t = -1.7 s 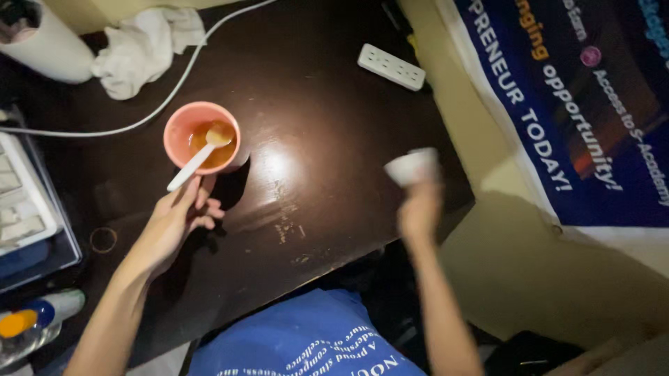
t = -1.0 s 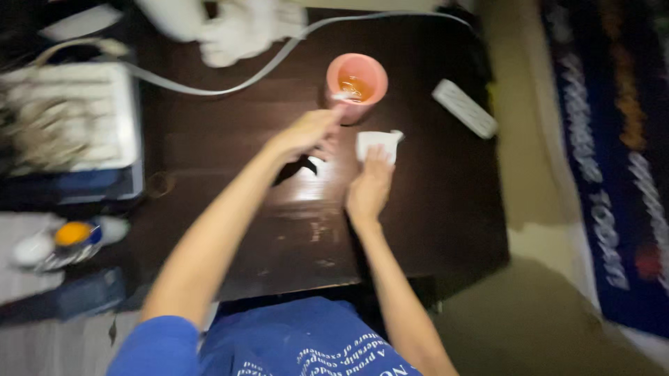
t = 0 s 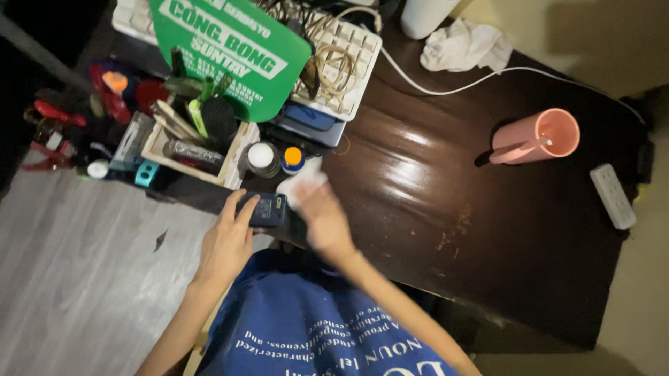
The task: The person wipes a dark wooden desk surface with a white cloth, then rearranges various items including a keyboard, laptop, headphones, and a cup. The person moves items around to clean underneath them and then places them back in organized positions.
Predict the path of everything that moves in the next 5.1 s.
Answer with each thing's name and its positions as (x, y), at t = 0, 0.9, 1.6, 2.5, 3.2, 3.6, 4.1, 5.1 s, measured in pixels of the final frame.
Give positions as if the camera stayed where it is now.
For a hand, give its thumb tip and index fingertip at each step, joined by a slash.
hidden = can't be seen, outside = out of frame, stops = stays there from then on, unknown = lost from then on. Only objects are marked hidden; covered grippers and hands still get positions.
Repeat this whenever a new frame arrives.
pink mug with spoon: (538, 137) (538, 137) (531, 135) (342, 216) (340, 165) (340, 165) hidden hidden
white wiping cloth: (302, 185) (506, 233) (465, 252) (465, 252) hidden hidden hidden hidden
dark blue rectangular device: (261, 210) (319, 210) (274, 213) hidden (245, 186) (245, 186) hidden hidden
left hand: (246, 229)/(254, 195) (323, 230)/(308, 193) (279, 232)/(258, 197) (324, 194)/(328, 184) outside outside outside unknown
right hand: (320, 217)/(301, 192) (492, 246)/(502, 234) (516, 151)/(511, 158) (401, 200)/(396, 182) outside outside outside unknown

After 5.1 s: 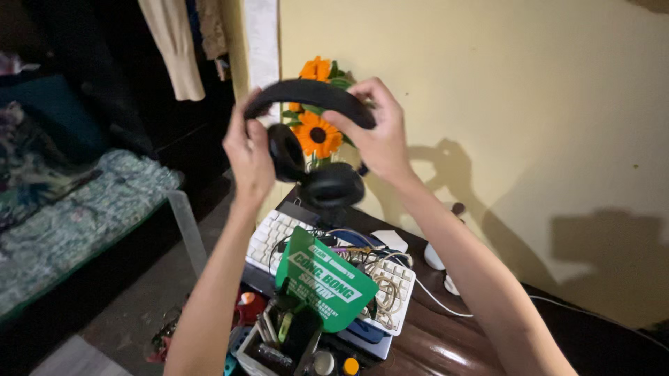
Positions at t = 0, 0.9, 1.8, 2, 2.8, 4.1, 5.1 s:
black headphones: (311, 146) (267, 187) (299, 195) (300, 194) (301, 191) (295, 181) (298, 184)
left hand: (261, 116)/(256, 92) (236, 130)/(235, 136) (279, 146)/(281, 155) (281, 143)/(283, 153) (288, 183)/(254, 167) (282, 168)/(265, 155) (286, 169)/(267, 158)
right hand: (326, 116)/(346, 103) (293, 178)/(292, 162) (310, 169)/(302, 157) (317, 165)/(307, 157) (317, 201)/(331, 180) (320, 176)/(332, 184) (314, 168)/(316, 160)

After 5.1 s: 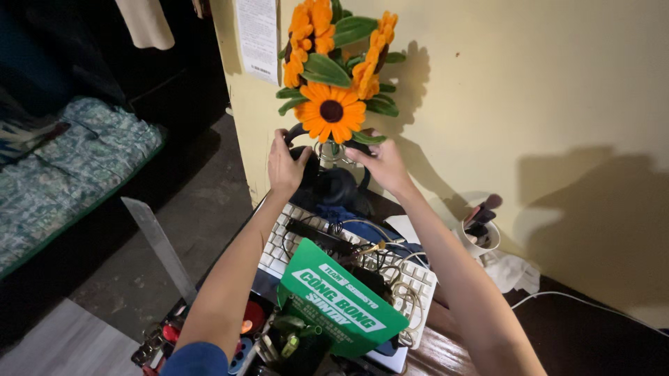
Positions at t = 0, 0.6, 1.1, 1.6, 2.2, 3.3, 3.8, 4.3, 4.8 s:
black headphones: (327, 169) (325, 165) (328, 169) (332, 169) (345, 189) stops
white pen holder with green fan: (284, 345) (284, 345) (284, 345) (284, 345) (284, 345) (284, 345) (303, 358) (316, 369) outside
left hand: (310, 148)/(288, 133) (307, 147)/(283, 143) (311, 158)/(285, 138) (300, 139)/(292, 133) (292, 163)/(274, 136) outside outside outside outside
right hand: (348, 152)/(350, 140) (347, 146)/(353, 125) (357, 174)/(368, 151) (362, 188)/(370, 173) (380, 198)/(386, 171) outside outside outside outside

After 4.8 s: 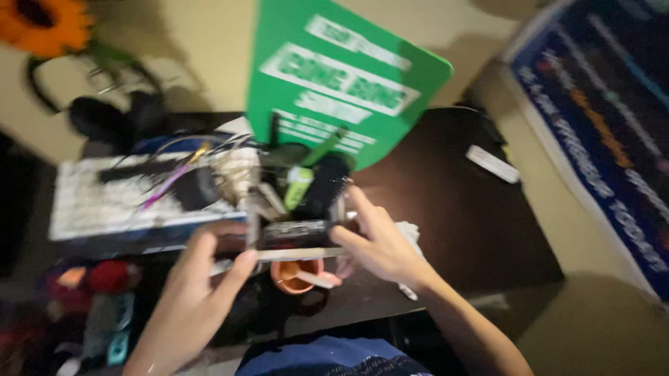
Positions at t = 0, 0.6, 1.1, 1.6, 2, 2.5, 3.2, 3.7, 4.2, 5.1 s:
white pen holder with green fan: (299, 209) (450, 182) (480, 136) (505, 102) (524, 88) (501, 77) (510, 75) stops
white power strip: (492, 164) (492, 164) (492, 164) (492, 164) (492, 164) (492, 164) (545, 142) (551, 138) (578, 130) hidden
black desk organizer with scissors and ruler: (73, 324) hidden hidden hidden hidden hidden hidden hidden hidden (88, 298)
white cable: (340, 150) (340, 150) (340, 150) (340, 150) (340, 150) (340, 150) (332, 163) (314, 164) (342, 137) (341, 139)
left hand: (248, 256)/(240, 232) (419, 197)/(416, 175) (457, 164)/(439, 112) (471, 136)/(454, 93) (488, 122)/(467, 84) (454, 120)/(432, 80) (389, 134)/(389, 115) (377, 136)/(374, 124) (402, 122)/(402, 117) (113, 353)/(79, 365)
right hand: (339, 233)/(341, 201) (469, 195)/(476, 163) (489, 144)/(488, 118) (510, 112)/(504, 93) (518, 106)/(514, 92) (480, 104)/(476, 89) (500, 153)/(510, 135) (522, 160)/(542, 154) (532, 146)/(552, 139) (121, 245)/(113, 242)

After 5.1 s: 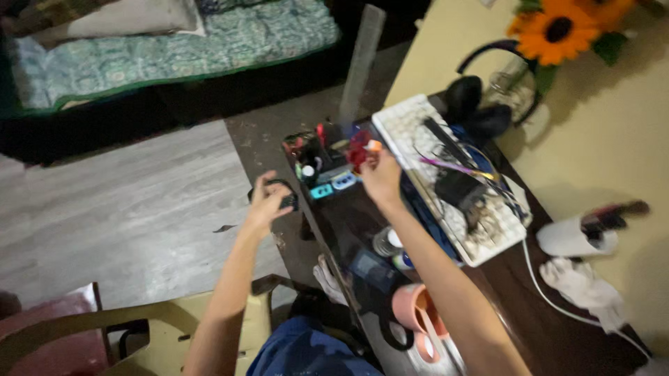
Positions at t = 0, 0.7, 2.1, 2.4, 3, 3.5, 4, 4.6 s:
black desk organizer with scissors and ruler: (326, 162) (336, 177) outside outside outside outside outside outside
left hand: (288, 193)/(275, 175) (322, 205)/(306, 169) outside/(582, 361) outside outside outside outside outside
right hand: (367, 163)/(367, 156) (367, 158)/(364, 156) outside outside outside outside outside outside

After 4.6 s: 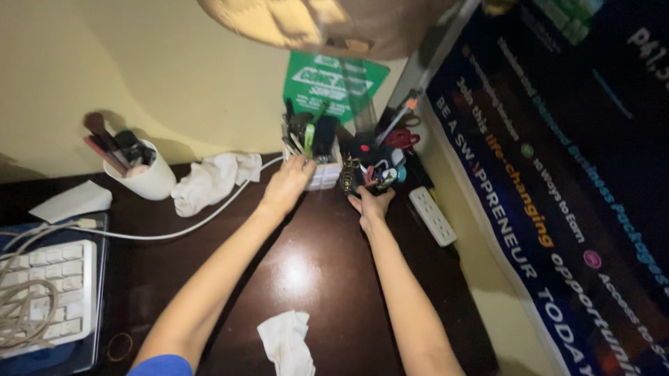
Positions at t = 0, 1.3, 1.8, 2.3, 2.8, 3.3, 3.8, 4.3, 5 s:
black desk organizer with scissors and ruler: (374, 169) (369, 150) (369, 150) (369, 150) (379, 150) (380, 153) (380, 150) (372, 157) (366, 161)
white cable: (204, 221) (190, 215) (181, 233) (168, 240) (210, 210) (210, 210) (204, 212) (195, 222) (195, 222)
left hand: (300, 177)/(309, 163) (246, 158)/(243, 149) (250, 149)/(246, 138) (248, 152)/(248, 132) (302, 187)/(290, 147) (311, 181)/(291, 146) (274, 166)/(261, 141) (306, 186)/(283, 157) (179, 251)/(172, 220)
right hand: (357, 189)/(383, 182) (291, 176)/(297, 157) (301, 180)/(307, 167) (366, 167)/(364, 163) (403, 135)/(395, 129) (401, 131)/(394, 127) (410, 131)/(407, 126) (354, 187)/(375, 172) (289, 206)/(289, 180)

